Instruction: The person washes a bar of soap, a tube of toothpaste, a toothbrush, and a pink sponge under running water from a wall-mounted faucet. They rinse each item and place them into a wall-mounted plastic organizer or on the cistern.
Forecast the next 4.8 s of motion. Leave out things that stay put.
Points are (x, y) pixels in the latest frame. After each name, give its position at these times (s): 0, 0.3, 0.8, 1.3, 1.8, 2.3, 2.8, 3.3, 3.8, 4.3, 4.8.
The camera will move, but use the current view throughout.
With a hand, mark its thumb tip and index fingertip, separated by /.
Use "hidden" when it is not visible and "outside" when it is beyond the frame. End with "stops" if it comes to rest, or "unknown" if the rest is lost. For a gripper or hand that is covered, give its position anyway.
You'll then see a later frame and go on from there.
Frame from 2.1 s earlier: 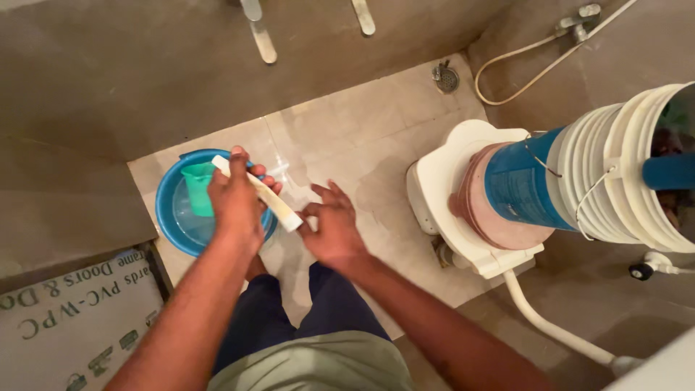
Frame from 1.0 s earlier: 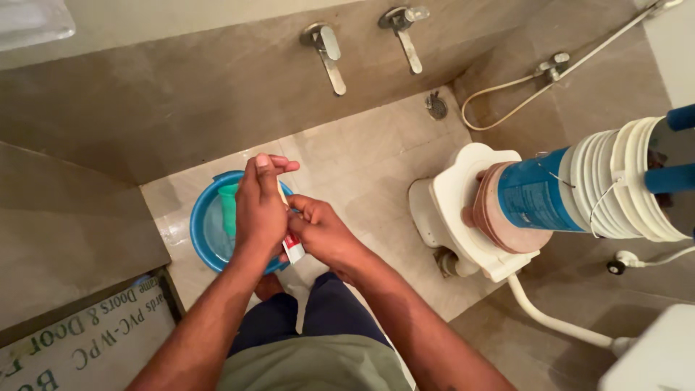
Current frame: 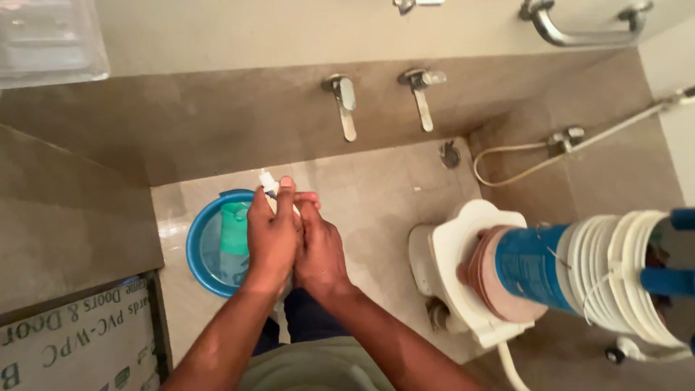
cream and red toothpaste tube: (280, 201) (259, 199) (208, 246) (89, 161) outside outside outside outside outside outside outside
left hand: (286, 183)/(295, 194) (221, 172)/(250, 177) (120, 207)/(179, 196) outside outside outside outside outside outside outside (153, 154)/(197, 184)
right hand: (291, 220)/(294, 209) (272, 223)/(258, 196) (208, 234)/(208, 268) (111, 164)/(98, 141) outside outside outside outside outside (63, 134)/(53, 123) (302, 181)/(297, 192)

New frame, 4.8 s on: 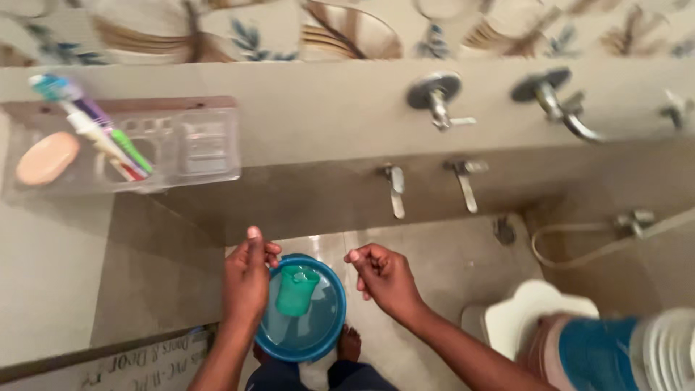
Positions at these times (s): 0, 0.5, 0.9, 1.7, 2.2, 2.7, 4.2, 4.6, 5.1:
white toothbrush: hidden hidden hidden outside outside outside outside outside (686, 298)
left hand: (253, 232)/(276, 254) (329, 251)/(337, 257) (396, 313)/(398, 313) (600, 382)/(586, 373) outside outside outside outside outside
right hand: (354, 257)/(349, 266) (391, 299)/(386, 300) outside outside outside outside outside outside outside

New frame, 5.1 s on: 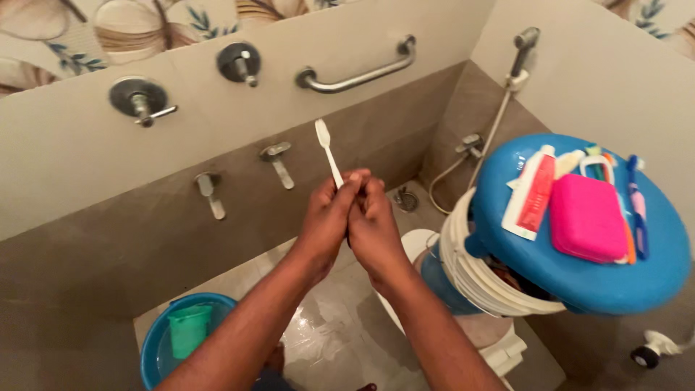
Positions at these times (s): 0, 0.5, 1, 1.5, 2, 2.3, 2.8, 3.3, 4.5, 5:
white toothbrush: (338, 178) (251, 217) (229, 250) (257, 248) (240, 246) (235, 248) (236, 245) stops
flat chrome faucet lever: (204, 185) (204, 185) (204, 185) (204, 185) (205, 182) (206, 181) (207, 181) (215, 186) (218, 183) (227, 183)
left hand: (353, 178)/(368, 175) (243, 211)/(267, 217) (203, 233)/(225, 246) (206, 179)/(199, 178) (210, 181)/(209, 185) (212, 179)/(211, 183) (212, 179)/(215, 188) (204, 220)/(203, 220) (207, 192)/(200, 189) (225, 221)/(229, 217)
right hand: (346, 194)/(342, 183) (244, 231)/(244, 227) (217, 249)/(215, 253) (253, 248)/(253, 242) (237, 244)/(237, 238) (231, 246)/(230, 240) (230, 241)/(231, 237) (232, 232)/(231, 233) (232, 239)/(232, 239) (226, 222)/(224, 224)

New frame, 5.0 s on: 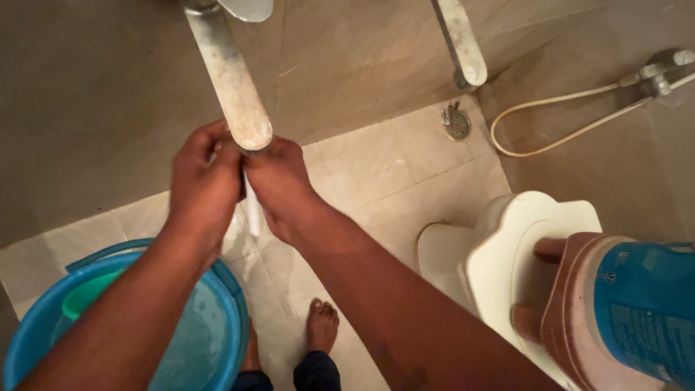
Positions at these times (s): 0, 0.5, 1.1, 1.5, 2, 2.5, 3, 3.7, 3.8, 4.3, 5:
white toothbrush: (248, 185) (250, 178) (261, 168) (259, 172) (260, 165) (257, 168) (256, 167) (263, 164) (262, 162) (273, 171) (213, 160)
left hand: (232, 138)/(239, 125) (256, 151)/(268, 163) (266, 166)/(291, 174) (267, 173)/(292, 183) (267, 167)/(290, 179) (263, 172)/(287, 182) (263, 169)/(287, 177) (244, 152)/(232, 139) (240, 153)/(225, 134) (248, 160)/(227, 149) (173, 152)/(154, 143)
right hand: (233, 142)/(224, 144) (245, 162)/(230, 166) (275, 178)/(259, 192) (277, 186)/(264, 199) (275, 182)/(267, 195) (274, 184)/(264, 193) (273, 181)/(262, 190) (268, 163)/(273, 175) (268, 163)/(273, 175) (277, 174)/(284, 178) (249, 161)/(248, 144)

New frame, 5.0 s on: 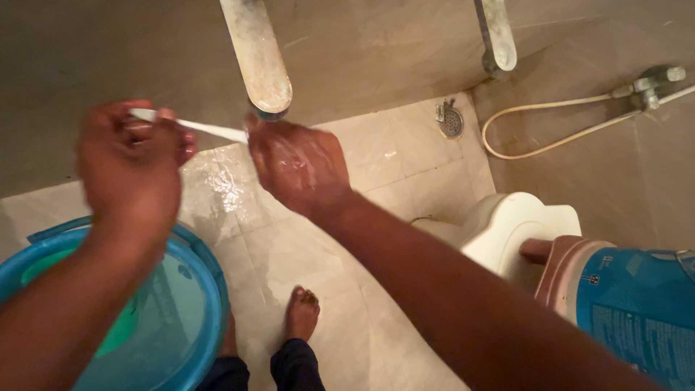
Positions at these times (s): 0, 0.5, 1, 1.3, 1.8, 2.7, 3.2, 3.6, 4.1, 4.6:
white toothbrush: (212, 129) (293, 164) (293, 180) (290, 182) (290, 181) (282, 182) (278, 182) (276, 182) (274, 184) (283, 190)
left hand: (167, 116)/(145, 104) (269, 131)/(261, 111) (283, 134)/(281, 119) (275, 128)/(273, 126) (278, 129)/(282, 125) (285, 143)/(284, 116) (281, 124)/(280, 134) (278, 123)/(285, 137) (272, 133)/(278, 140) (294, 156)/(279, 121)
right hand: (252, 134)/(253, 115) (298, 173)/(296, 184) (298, 192)/(296, 210) (292, 193)/(289, 213) (294, 195)/(289, 215) (286, 193)/(265, 213) (283, 193)/(264, 214) (280, 194)/(263, 214) (280, 197)/(263, 217) (288, 203)/(273, 224)

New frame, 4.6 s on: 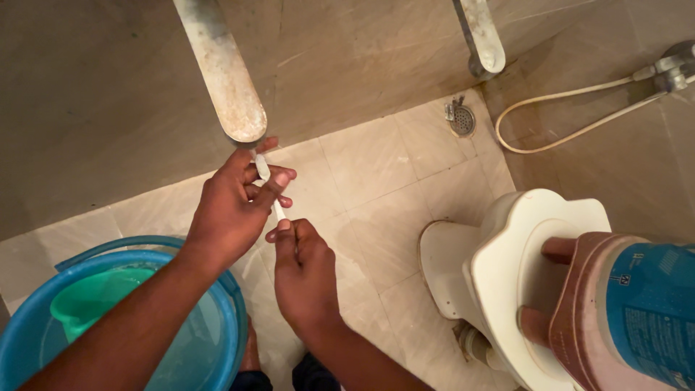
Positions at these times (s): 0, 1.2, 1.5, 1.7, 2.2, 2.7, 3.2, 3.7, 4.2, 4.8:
white toothbrush: (278, 210) (282, 206) (284, 201) (284, 202) (286, 200) (277, 201) (273, 202) (182, 188) (251, 203) (267, 198)
left hand: (286, 176)/(271, 141) (271, 149)/(285, 155) (281, 151)/(279, 149) (290, 162)/(260, 121) (288, 155)/(282, 125) (271, 151)/(276, 134) (254, 158)/(274, 148) (140, 143)/(146, 126) (221, 155)/(226, 139) (265, 158)/(260, 137)
right hand: (283, 223)/(271, 244) (303, 211)/(275, 223) (301, 206)/(276, 217) (299, 206)/(280, 217) (300, 205)/(282, 220) (292, 207)/(274, 222) (288, 208)/(270, 219) (212, 131)/(207, 124) (230, 147)/(242, 134) (273, 209)/(258, 213)

